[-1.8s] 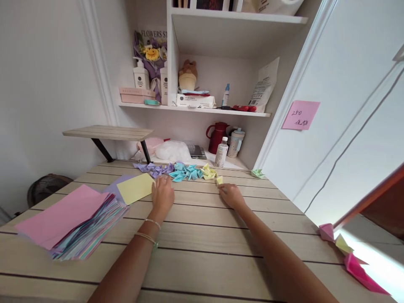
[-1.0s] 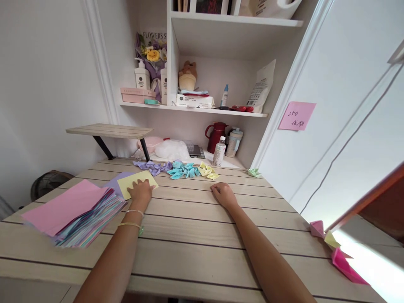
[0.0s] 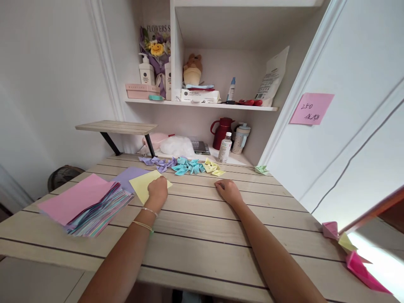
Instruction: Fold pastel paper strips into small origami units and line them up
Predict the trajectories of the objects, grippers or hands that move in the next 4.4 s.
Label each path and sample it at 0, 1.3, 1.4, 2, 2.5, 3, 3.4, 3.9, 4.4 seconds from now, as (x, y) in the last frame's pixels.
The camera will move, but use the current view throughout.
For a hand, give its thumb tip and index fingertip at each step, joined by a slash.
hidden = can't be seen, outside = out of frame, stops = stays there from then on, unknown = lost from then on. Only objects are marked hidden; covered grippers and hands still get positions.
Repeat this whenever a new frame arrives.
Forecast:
yellow origami paper sheet: (149, 184) (200, 185) (200, 185) (202, 197) (209, 195) (211, 196) (213, 198) stops
left hand: (160, 186)/(163, 183) (190, 188)/(187, 173) (192, 190)/(191, 175) (201, 194)/(201, 190) (207, 195)/(205, 192) (209, 197)/(204, 195) stops
right hand: (218, 186)/(215, 186) (207, 198)/(206, 191) (208, 198)/(208, 193) (210, 197)/(213, 179) (210, 189)/(212, 181) (209, 189)/(214, 182) (212, 187)/(212, 184) stops

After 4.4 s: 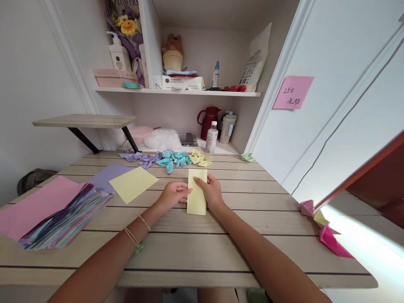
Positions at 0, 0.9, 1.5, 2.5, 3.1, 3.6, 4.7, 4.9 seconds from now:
yellow origami paper sheet: (197, 192) (197, 192) (189, 184) (194, 189) (197, 193) (189, 180) (184, 174) (185, 172)
left hand: (193, 190)/(191, 188) (194, 192)/(193, 189) (187, 184)/(185, 183) (191, 189)/(189, 188) (194, 193)/(191, 189) (185, 181)/(183, 180) (180, 178)/(178, 176) (183, 184)/(183, 180)
right hand: (196, 179)/(198, 176) (196, 178)/(197, 176) (196, 180)/(195, 178) (202, 174)/(201, 179) (210, 171)/(211, 180) (196, 178)/(199, 189) (198, 179)/(194, 177) (197, 183)/(193, 181)

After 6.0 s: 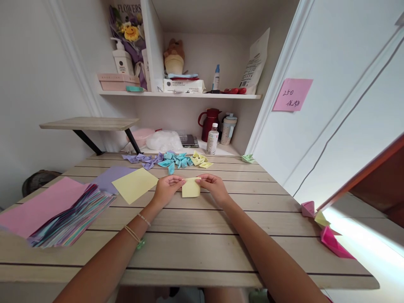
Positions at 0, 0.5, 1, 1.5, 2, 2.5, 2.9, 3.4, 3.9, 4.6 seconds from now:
yellow origami paper sheet: (191, 188) (186, 186) (187, 184) (189, 187) (189, 187) (190, 187) (192, 195) (189, 197) (190, 194) (183, 185)
left hand: (186, 183)/(184, 181) (183, 181)/(183, 180) (183, 180)/(183, 180) (183, 180)/(181, 178) (184, 179)/(183, 178) (184, 180)/(183, 179) (188, 187)/(186, 186) (187, 187)/(186, 188) (187, 186)/(185, 186) (180, 180)/(178, 176)
right hand: (198, 181)/(198, 179) (196, 185)/(196, 183) (198, 181)/(197, 177) (198, 181)/(197, 179) (199, 180)/(199, 181) (199, 178)/(198, 182) (195, 184)/(195, 188) (193, 186)/(195, 192) (195, 184)/(194, 189) (189, 195)/(188, 179)

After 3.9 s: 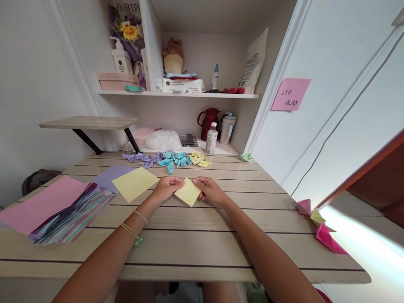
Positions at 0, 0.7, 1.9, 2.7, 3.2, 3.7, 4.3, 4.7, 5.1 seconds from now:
yellow origami paper sheet: (188, 193) (182, 184) (191, 185) (195, 187) stops
left hand: (185, 184)/(184, 185) (179, 179)/(177, 174) (187, 186)/(187, 179) (189, 185)/(192, 180) (190, 186)/(192, 182) (188, 185)/(192, 187) (191, 186)/(192, 187) stops
right hand: (194, 182)/(192, 188) (188, 193)/(186, 177) (193, 183)/(196, 185) (197, 178)/(200, 183) (198, 177)/(201, 182) (198, 177)/(202, 183) (196, 179)/(200, 184) (194, 182)/(199, 184) (197, 180)/(198, 176)

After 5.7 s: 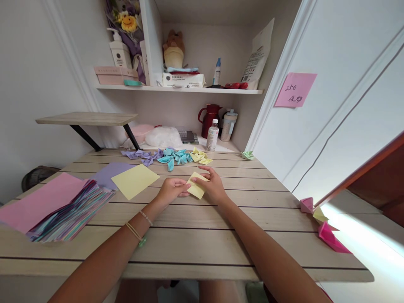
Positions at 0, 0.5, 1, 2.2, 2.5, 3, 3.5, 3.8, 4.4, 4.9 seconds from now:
yellow origami paper sheet: (197, 185) (196, 178) (196, 178) (186, 172) (187, 173) (194, 174) (192, 175) (190, 177) (188, 176) (185, 173)
left hand: (192, 186)/(190, 186) (191, 182)/(191, 182) (190, 181)/(189, 182) (184, 177)/(182, 176) (185, 177)/(182, 176) (195, 188)/(189, 180) (195, 188)/(191, 182) (196, 189)/(195, 187) (195, 187)/(194, 184) (193, 183)/(192, 180)
right hand: (195, 182)/(199, 170) (193, 181)/(197, 173) (211, 169)/(216, 165) (193, 186)/(195, 180) (196, 187)/(198, 184) (199, 178)/(205, 180) (197, 179)/(204, 181) (195, 182)/(201, 175) stops

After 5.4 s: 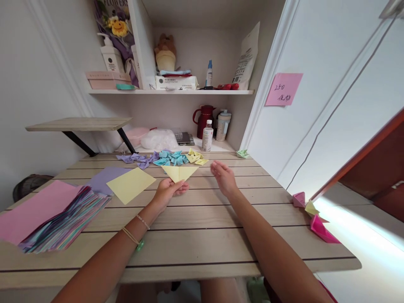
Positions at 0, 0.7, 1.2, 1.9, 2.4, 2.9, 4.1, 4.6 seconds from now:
yellow origami paper sheet: (179, 173) (185, 175) (183, 180) (184, 179) (184, 182) (186, 194) (182, 199) (184, 191)
left hand: (185, 183)/(185, 183) (184, 182)/(184, 190) (178, 178)/(180, 183) (176, 176)/(180, 186) (175, 176)/(176, 190) (183, 182)/(186, 189) (183, 185)/(181, 188) (182, 184)/(181, 187)
right hand: (212, 165)/(213, 164) (194, 175)/(193, 178) (191, 180)/(186, 181) (189, 180)/(188, 182) (189, 185)/(185, 179) (190, 190)/(183, 188) (183, 189)/(185, 191) (188, 183)/(190, 188)

